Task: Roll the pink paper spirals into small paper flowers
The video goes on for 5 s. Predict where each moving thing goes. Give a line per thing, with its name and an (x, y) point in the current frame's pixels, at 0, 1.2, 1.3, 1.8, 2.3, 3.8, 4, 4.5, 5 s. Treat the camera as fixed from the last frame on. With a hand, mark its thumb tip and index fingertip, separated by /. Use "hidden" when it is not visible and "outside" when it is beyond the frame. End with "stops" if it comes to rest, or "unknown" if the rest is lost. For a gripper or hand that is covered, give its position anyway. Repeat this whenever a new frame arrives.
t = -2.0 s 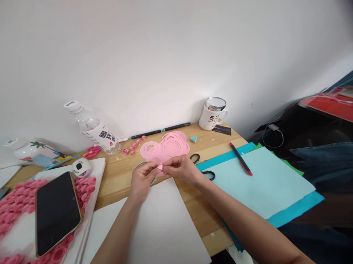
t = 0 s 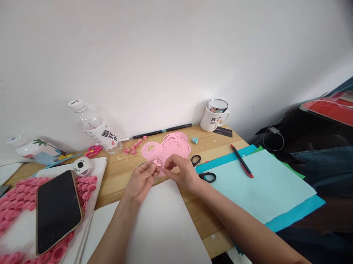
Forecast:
small rolled pink paper flower: (158, 166) (161, 168) (160, 168) (160, 165) (161, 164) (159, 140) (151, 137) (146, 138) (148, 138)
left hand: (157, 165)/(157, 165) (163, 170)/(162, 171) (163, 169)/(163, 168) (164, 167)/(163, 163) (163, 166)/(163, 161) (154, 163)/(153, 154) (152, 163)/(150, 154) (150, 161)/(149, 153) (145, 161)/(145, 157)
right hand: (163, 171)/(165, 171) (167, 168)/(163, 170) (166, 167)/(162, 168) (163, 167)/(162, 165) (164, 165)/(163, 164) (159, 138)/(161, 139) (151, 138)/(152, 139) (150, 140)/(151, 140) (187, 165)/(184, 161)

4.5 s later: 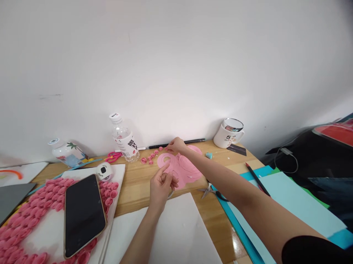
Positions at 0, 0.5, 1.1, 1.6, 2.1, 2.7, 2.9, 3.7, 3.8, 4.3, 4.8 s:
pink paper spiral: (178, 180) (178, 180) (178, 180) (179, 180) (182, 170) (196, 160) (186, 174) (188, 189) (188, 191) (188, 190) (192, 194)
left hand: (174, 171)/(169, 163) (167, 170)/(164, 166) (161, 172)/(156, 162) (161, 169)/(158, 164) (155, 170)/(150, 163) (175, 171)/(183, 175) unknown
right hand: (167, 150)/(168, 150) (207, 179)/(204, 174) (200, 175)/(195, 175) (181, 178)/(181, 171) (184, 171)/(183, 161) (199, 160)/(198, 148) (188, 177)/(188, 159) (190, 173)/(189, 179) (189, 176)/(189, 180) (192, 172)/(189, 181) (188, 177)/(188, 182)

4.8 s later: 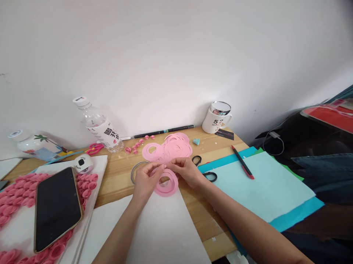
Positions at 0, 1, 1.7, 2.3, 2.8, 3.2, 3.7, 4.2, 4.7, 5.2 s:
right hand: (167, 165)/(169, 170) (168, 165)/(166, 170) (169, 166)/(166, 165) (169, 167)/(166, 162) (168, 167)/(167, 161) (168, 167)/(168, 160) (168, 168)/(168, 160) (168, 169)/(168, 159) (169, 168)/(167, 161) (168, 169)/(169, 162)

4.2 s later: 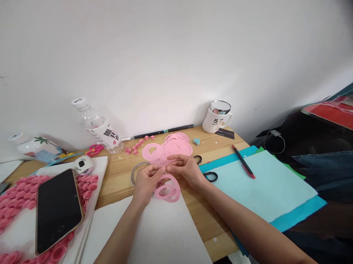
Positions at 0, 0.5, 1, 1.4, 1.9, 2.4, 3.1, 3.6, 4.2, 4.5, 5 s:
right hand: (168, 169)/(168, 160) (169, 169)/(167, 161) (168, 170)/(169, 163) (168, 170)/(169, 164) (169, 168)/(167, 162) (169, 170)/(170, 165) (169, 171)/(168, 169) (169, 170)/(170, 168) (169, 168)/(168, 167) (170, 168)/(168, 164) (169, 170)/(170, 167)

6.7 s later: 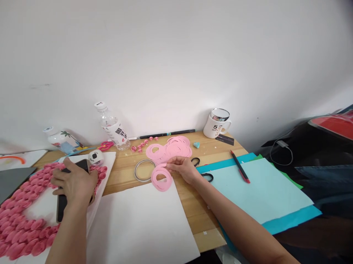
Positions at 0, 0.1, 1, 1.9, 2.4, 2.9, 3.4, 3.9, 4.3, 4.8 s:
pink paper spiral: (162, 178) (162, 178) (165, 178) (165, 179) (164, 180) (169, 181) (168, 175) (170, 175) (168, 173) (167, 176)
left hand: (96, 168)/(75, 157) (98, 167)/(79, 155) (125, 187)/(129, 193) (80, 204)/(96, 199) (79, 201)/(96, 200) (174, 157)/(172, 165) (168, 160)/(170, 164) (170, 161)/(172, 158) (168, 164)/(169, 161) (167, 159)/(169, 166)
right hand: (168, 166)/(168, 164) (168, 166)/(168, 164) (168, 166)/(167, 163) (168, 168)/(167, 164) (167, 168)/(167, 164) (169, 164)/(169, 164) (170, 161)/(171, 161) (170, 162)/(171, 160) (171, 161)/(173, 156) (172, 163)/(172, 159)

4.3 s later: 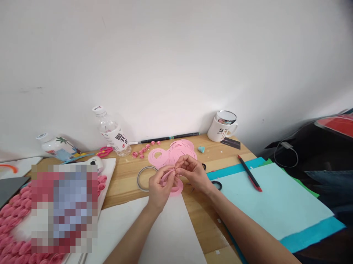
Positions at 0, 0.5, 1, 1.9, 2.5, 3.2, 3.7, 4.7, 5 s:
pink paper spiral: (175, 183) (175, 188) (170, 190) (171, 192) (173, 186) (173, 185) stops
left hand: (175, 173)/(175, 169) (173, 169)/(175, 175) (178, 174)/(176, 181) (179, 174)/(176, 182) (176, 171)/(176, 179) (174, 170)/(172, 177) (175, 170)/(172, 176) (174, 169)/(171, 179) (174, 170)/(171, 180)
right hand: (178, 171)/(179, 164) (180, 173)/(179, 168) (179, 179)/(178, 172) (178, 181)/(178, 174) (176, 172)/(178, 171) (177, 171)/(177, 167) (177, 170)/(177, 167) (178, 169)/(177, 165) (179, 169)/(180, 166)

